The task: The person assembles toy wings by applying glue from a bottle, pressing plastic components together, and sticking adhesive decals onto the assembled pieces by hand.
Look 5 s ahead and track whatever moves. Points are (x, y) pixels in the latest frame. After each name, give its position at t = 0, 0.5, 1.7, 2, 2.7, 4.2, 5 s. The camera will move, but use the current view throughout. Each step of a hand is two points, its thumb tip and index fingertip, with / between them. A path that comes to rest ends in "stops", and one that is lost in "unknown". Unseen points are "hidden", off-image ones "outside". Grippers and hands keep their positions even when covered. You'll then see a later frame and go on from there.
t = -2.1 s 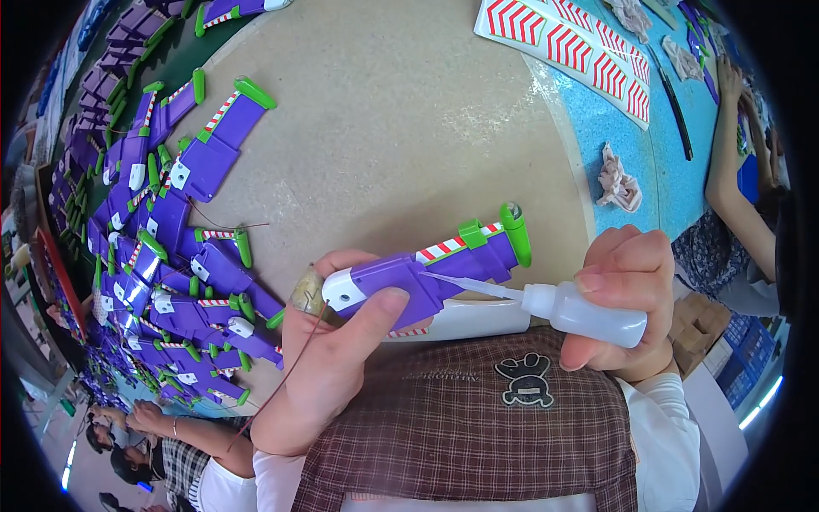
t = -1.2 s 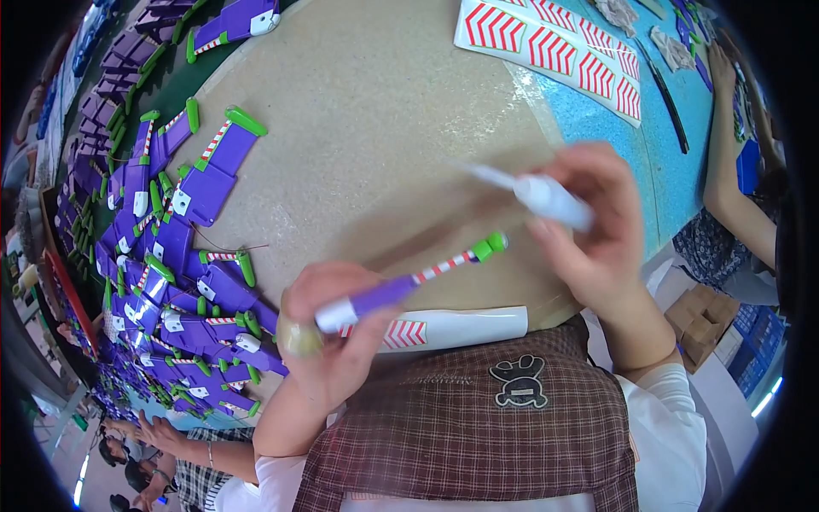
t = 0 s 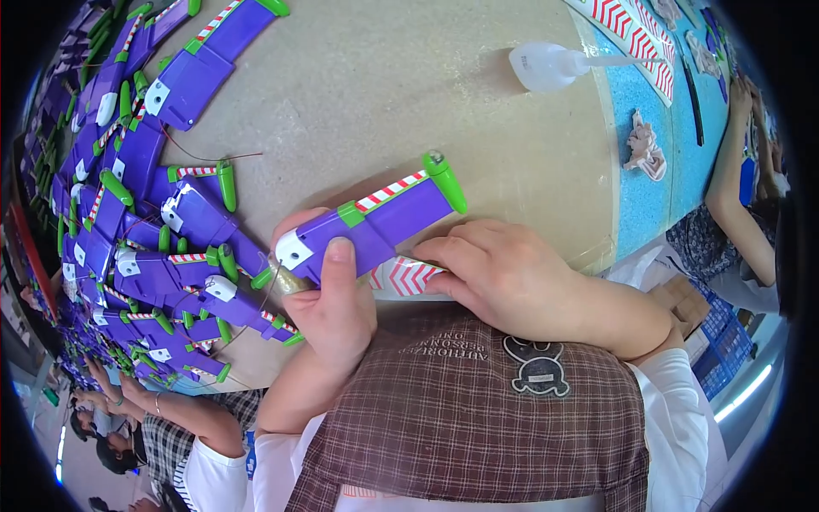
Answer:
white squeeze glue bottle: (548, 65) (548, 65) (548, 65) (548, 65) (548, 65) (647, 256) (651, 271)
purple toy wing: (369, 228) (468, 320) (423, 244) (378, 253) hidden hidden hidden
purple toy wing: outside outside outside outside outside (441, 211) (443, 207)
narrow chevron decal strip: (422, 278) (504, 290) stops
red and white chevron decal: (412, 276) (530, 268) (480, 246) (412, 290) hidden hidden hidden
left hand: (334, 246)/(311, 214) (472, 325)/(457, 263) (403, 250)/(395, 188) (434, 284)/(374, 171) outside (394, 221)/(386, 194) (409, 259)/(420, 243)
right hand: (440, 289)/(435, 264) (560, 260)/(565, 243) (487, 320)/(501, 266) (472, 219)/(451, 202) (452, 238)/(439, 209) (595, 328)/(635, 232) (592, 344)/(643, 248)

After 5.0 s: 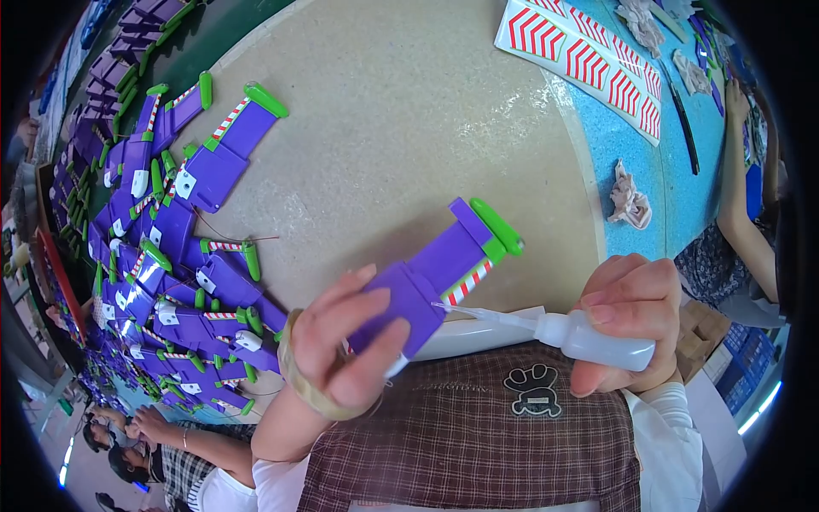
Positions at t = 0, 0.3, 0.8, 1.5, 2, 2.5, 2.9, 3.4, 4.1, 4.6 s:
white squeeze glue bottle: (595, 340) (597, 280) (448, 176) stops
purple toy wing: (425, 284) (418, 279) (432, 303) (364, 338) (326, 307) (440, 359) (456, 382) (443, 385) (338, 103) hidden
narrow chevron decal strip: (476, 333) (476, 333) (476, 333) (476, 333) (421, 331) (456, 312) (456, 312) (456, 312) (462, 337) hidden
red and white chevron decal: (377, 355) (377, 355) (377, 355) (377, 355) (406, 329) (484, 342) (461, 352) (431, 330) (288, 64) hidden
left hand: (398, 326)/(399, 320) (395, 319)/(391, 311) (389, 294)/(401, 277) (345, 349)/(314, 319) (283, 320)/(269, 283) (428, 358)/(416, 313) (464, 394)/(460, 340) (402, 352)/(402, 312) (321, 51)/(346, 81) unknown
right hand: (549, 397)/(588, 320) (560, 317)/(595, 241) (500, 323)/(508, 259) (434, 365)/(417, 309) (432, 336)/(418, 329) (509, 336)/(514, 326) (484, 336)/(483, 326) (511, 409)/(494, 358) (463, 327)/(462, 290) (465, 320)/(455, 314)

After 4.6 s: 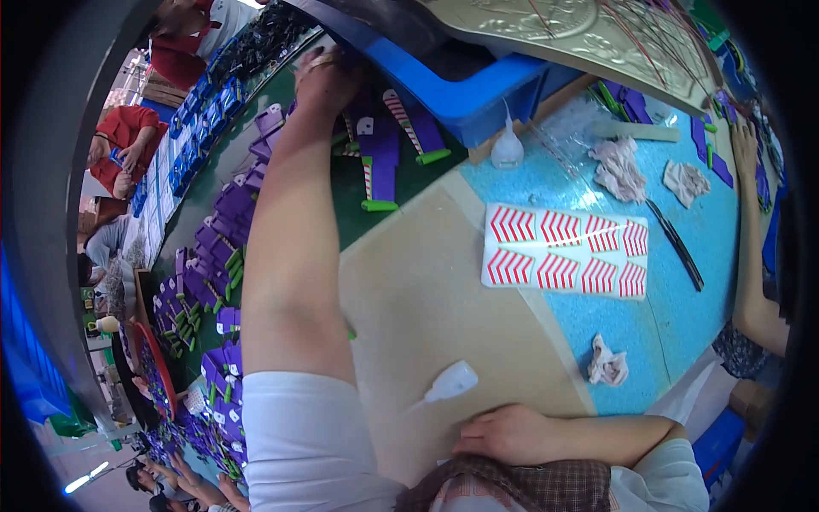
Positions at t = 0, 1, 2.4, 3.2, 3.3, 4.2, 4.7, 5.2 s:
white squeeze glue bottle: (450, 381) (450, 381) (450, 381) (535, 468) (539, 471) (531, 474) (459, 382) (459, 382)
purple toy wing: hidden hidden (413, 453) (454, 437) (453, 438) (451, 428) (455, 430) (468, 442)
left hand: (382, 64)/(377, 50) (408, 116)/(397, 98) (396, 457)/(384, 446) (425, 441)/(428, 422) (426, 442)/(428, 423) (434, 450)/(435, 453) (432, 426)/(439, 413) (467, 442)/(458, 420)
right hand: (480, 446)/(476, 442) (474, 453)/(471, 438) (464, 447)/(459, 429) (526, 486)/(548, 443) (525, 488)/(546, 451) (518, 507)/(531, 461) (509, 422)/(534, 360) (483, 461)/(479, 436)

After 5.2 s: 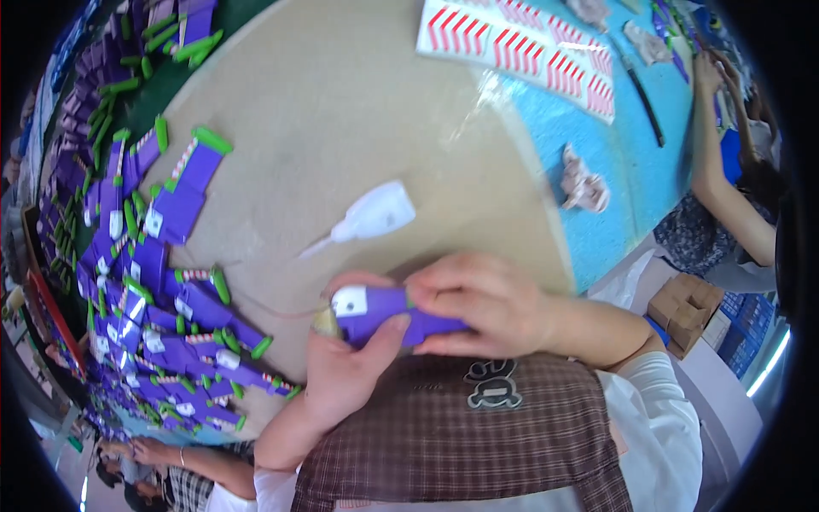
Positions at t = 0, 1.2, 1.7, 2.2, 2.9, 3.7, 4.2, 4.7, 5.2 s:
purple toy wing: (403, 316) (337, 348) (343, 334) (330, 340) (363, 314) (428, 378) (407, 378) (328, 363) hidden
narrow chevron decal strip: hidden hidden (609, 49) (647, 58) (437, 321) (389, 351) stops
wide chevron decal sheet: (522, 45) (502, 32) (536, 46) stops
red and white chevron decal: hidden hidden hidden hidden (470, 315) (423, 349) (396, 328) (355, 387) hidden
left hand: (401, 318)/(380, 285) (313, 363)/(282, 326) (320, 340)/(290, 303) (312, 346)/(282, 313) (338, 325)/(313, 296) (434, 383)/(418, 332) (373, 360)/(372, 320) (355, 388)/(317, 282) outside
right hand: (432, 342)/(420, 301) (519, 65)/(519, 26) (632, 35)/(625, 25) (692, 52)/(675, 26) (478, 310)/(471, 298) (437, 331)/(436, 321) (467, 381)/(463, 332) (385, 309)/(376, 297) (393, 285)/(395, 276)

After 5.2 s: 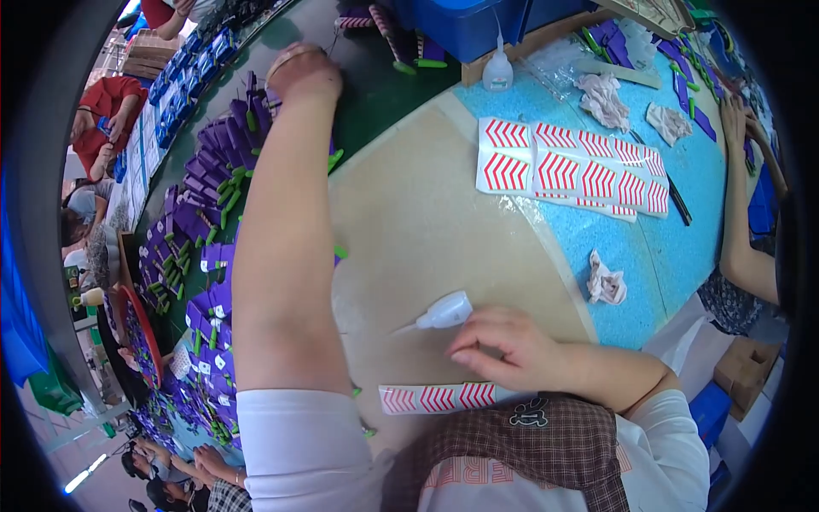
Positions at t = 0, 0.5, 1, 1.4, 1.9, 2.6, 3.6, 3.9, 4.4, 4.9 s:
white squeeze glue bottle: (445, 311) (445, 311) (445, 311) (495, 323) (549, 380) (554, 374) (489, 282) stops
purple toy wing: hidden (428, 378) (406, 427) (422, 368) (448, 372) (440, 359) (454, 383) (435, 378) (473, 424) (472, 413)
narrow chevron decal strip: (438, 398) (438, 398) (438, 398) (438, 398) (438, 398) (438, 398) (460, 398) (465, 398) (450, 400) (450, 400)
left hand: (326, 50)/(306, 55) (416, 381)/(396, 342) (387, 427)/(378, 409) (396, 375)/(398, 361) (416, 377)/(419, 361) (425, 388)/(424, 388) (447, 382)/(435, 362) (420, 382)/(408, 360) (478, 427)/(476, 389) (478, 412)/(472, 377)
right hand: (458, 359)/(461, 353) (450, 390)/(446, 338) (455, 376)/(441, 345) (495, 347)/(488, 309) (536, 405)/(547, 360) (543, 394)/(552, 352) (479, 404)/(474, 364) (497, 401)/(491, 376) (504, 383)/(504, 371) (496, 379)/(496, 358)

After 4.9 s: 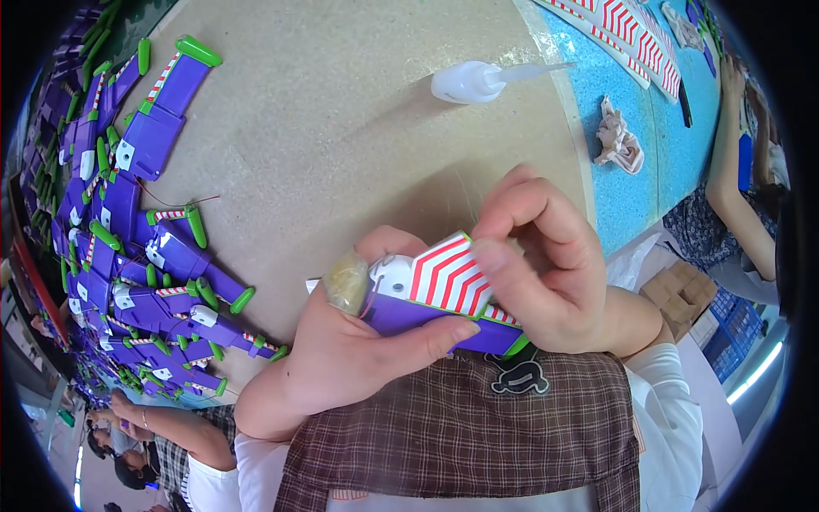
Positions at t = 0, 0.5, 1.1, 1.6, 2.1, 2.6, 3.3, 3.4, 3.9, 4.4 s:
white squeeze glue bottle: (468, 83) (468, 83) (468, 83) (468, 83) (468, 83) (577, 257) (617, 299) (606, 292) (543, 106) (508, 104)
purple toy wing: (442, 323) (372, 274) outside hidden hidden hidden hidden hidden hidden hidden
purple toy wing: hidden hidden hidden outside (333, 266) (362, 230) (408, 241) (414, 247) (392, 243) (418, 258)
red and white chevron decal: (450, 275) (437, 265) hidden hidden hidden hidden hidden hidden hidden hidden
left hand: (453, 321)/(433, 259) (358, 274)/(345, 218) outside unknown
right hand: (492, 261)/(487, 221) (441, 326)/(450, 291) (393, 232)/(396, 220) (404, 276)/(397, 254) (437, 277)/(450, 230) (532, 321)/(567, 209) (570, 367)/(609, 273) (563, 363)/(601, 268) (531, 142)/(552, 71) (466, 288)/(459, 209)

